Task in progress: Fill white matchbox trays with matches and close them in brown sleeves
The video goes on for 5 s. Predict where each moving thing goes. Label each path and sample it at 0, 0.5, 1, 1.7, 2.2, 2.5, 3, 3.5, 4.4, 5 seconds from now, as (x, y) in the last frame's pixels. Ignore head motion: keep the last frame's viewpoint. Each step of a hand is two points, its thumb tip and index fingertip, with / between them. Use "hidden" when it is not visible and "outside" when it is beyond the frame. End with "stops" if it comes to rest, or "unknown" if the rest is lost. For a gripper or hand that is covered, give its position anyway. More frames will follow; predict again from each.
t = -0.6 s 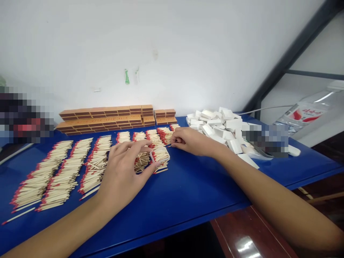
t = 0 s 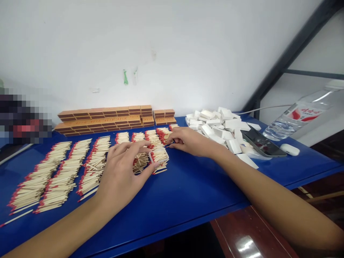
red-tipped wooden match: (168, 145) (170, 147) (171, 147) (169, 145) (160, 149) (160, 149) hidden hidden hidden hidden
red-tipped wooden match: hidden hidden hidden hidden hidden hidden hidden (169, 144) (169, 146) (162, 147)
right hand: (172, 145)/(168, 147) (174, 146)/(176, 148) (177, 148)/(181, 150) (174, 143)/(177, 147) (167, 150)/(170, 153) (166, 148)/(170, 151) (175, 144)/(174, 148) (172, 144)/(169, 145) (174, 145)/(174, 148) (167, 146)/(172, 148)

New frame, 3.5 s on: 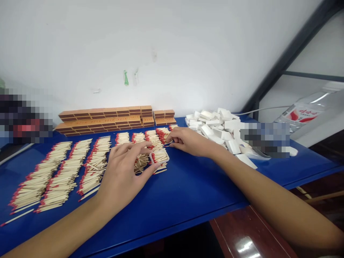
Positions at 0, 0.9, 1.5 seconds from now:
red-tipped wooden match: (169, 144) (169, 146) (162, 148)

